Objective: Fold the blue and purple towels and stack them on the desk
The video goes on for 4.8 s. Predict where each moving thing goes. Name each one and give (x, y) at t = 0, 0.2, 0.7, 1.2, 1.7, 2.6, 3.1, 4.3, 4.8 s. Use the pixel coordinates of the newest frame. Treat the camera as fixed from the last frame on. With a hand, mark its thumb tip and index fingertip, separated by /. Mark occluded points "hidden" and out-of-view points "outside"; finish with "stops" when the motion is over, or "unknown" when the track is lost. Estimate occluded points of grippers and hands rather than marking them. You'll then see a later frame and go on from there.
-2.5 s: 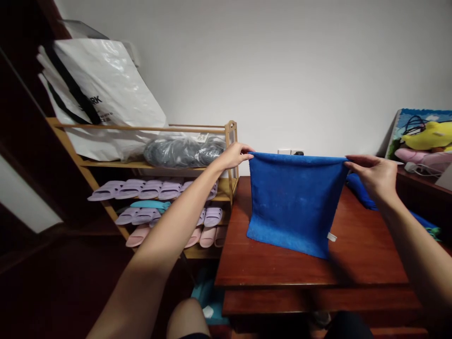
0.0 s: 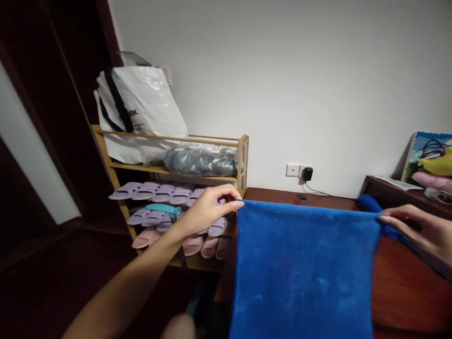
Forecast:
light blue towel with pink spot: (304, 275) (294, 264) (290, 263) (288, 262) (286, 261) (286, 257) (283, 249) (278, 241) (282, 263)
left hand: (244, 202)/(242, 206) (251, 205)/(248, 207) (257, 207)/(254, 210) (256, 208)/(254, 211) (266, 215)/(267, 209) (266, 218)/(264, 210) (273, 256)/(273, 237) (259, 273)/(267, 253) (248, 332)/(260, 281)

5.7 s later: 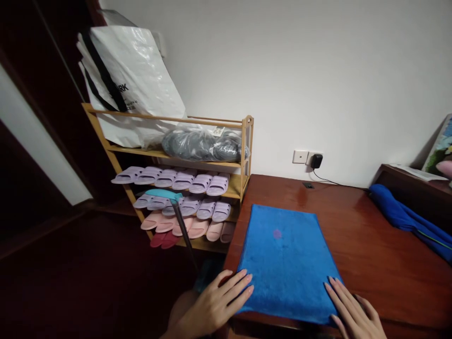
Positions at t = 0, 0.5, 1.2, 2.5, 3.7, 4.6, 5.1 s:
light blue towel with pink spot: (287, 256) (286, 258) (283, 246) (274, 197) stops
dark blue towel: (393, 208) (393, 208) (393, 208) (393, 208) (388, 203) (383, 213) (357, 255)
left hand: (237, 298)/(253, 291) (226, 309)/(250, 294) (260, 267)/(268, 243) (264, 216)/(263, 204) (262, 205)/(262, 195) (260, 203)/(259, 195) (286, 225)/(289, 220)

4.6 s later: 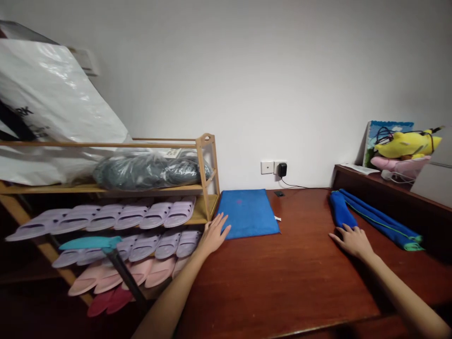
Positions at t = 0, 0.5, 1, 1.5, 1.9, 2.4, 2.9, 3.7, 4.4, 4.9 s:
dark blue towel: (343, 212) (318, 275) (297, 288) (277, 298) (274, 295) (259, 316) (259, 313) (282, 301) (285, 307) (283, 331)
left hand: (229, 226)/(229, 217) (255, 248)/(259, 240) (283, 331)/(292, 300) (238, 286)/(249, 286) (259, 236)/(262, 239) (250, 261)/(249, 265) (249, 298)/(243, 304) (280, 297)/(279, 267) (278, 310)/(285, 284) (248, 297)/(250, 301)
right hand: (332, 235)/(337, 230) outside/(294, 295) (317, 278)/(309, 252) (327, 317)/(309, 286) outside/(291, 301) (273, 291)/(269, 279) (247, 266)/(252, 262) (304, 255)/(308, 260) (287, 283)/(285, 255) unknown

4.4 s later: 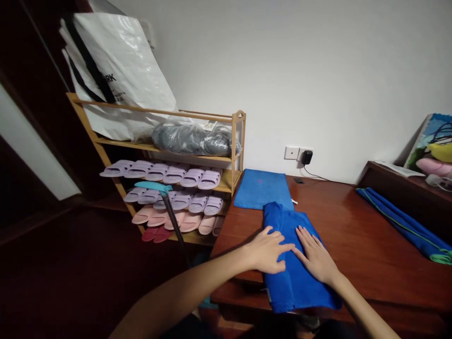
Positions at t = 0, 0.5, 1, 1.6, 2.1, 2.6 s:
dark blue towel: (297, 256) (297, 259) (319, 260) (316, 264) (327, 269) (327, 264)
left hand: (286, 265)/(294, 249) (264, 248)/(264, 252) (284, 264)/(295, 250) (251, 259)/(273, 251) (260, 234)/(262, 224) (275, 229)/(270, 230)

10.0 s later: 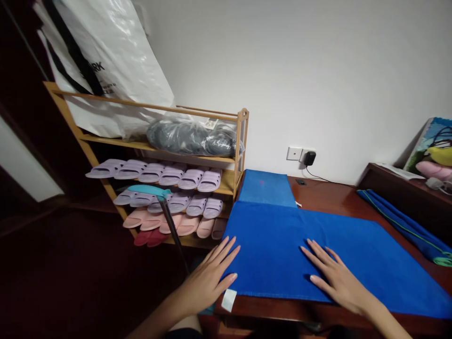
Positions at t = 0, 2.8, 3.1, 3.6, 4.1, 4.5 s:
dark blue towel: (321, 254) (324, 253) (325, 253) (322, 256) (320, 254) (339, 231)
left hand: (233, 272)/(241, 245) (270, 220)/(267, 209) (308, 205)/(305, 207) (317, 213)/(315, 211) (321, 188)/(316, 187) (309, 156)/(311, 151)
right hand: (311, 270)/(302, 243) (386, 329)/(386, 338) (348, 295)/(337, 316) (335, 293)/(330, 317) (387, 300)/(403, 296) outside/(442, 211)

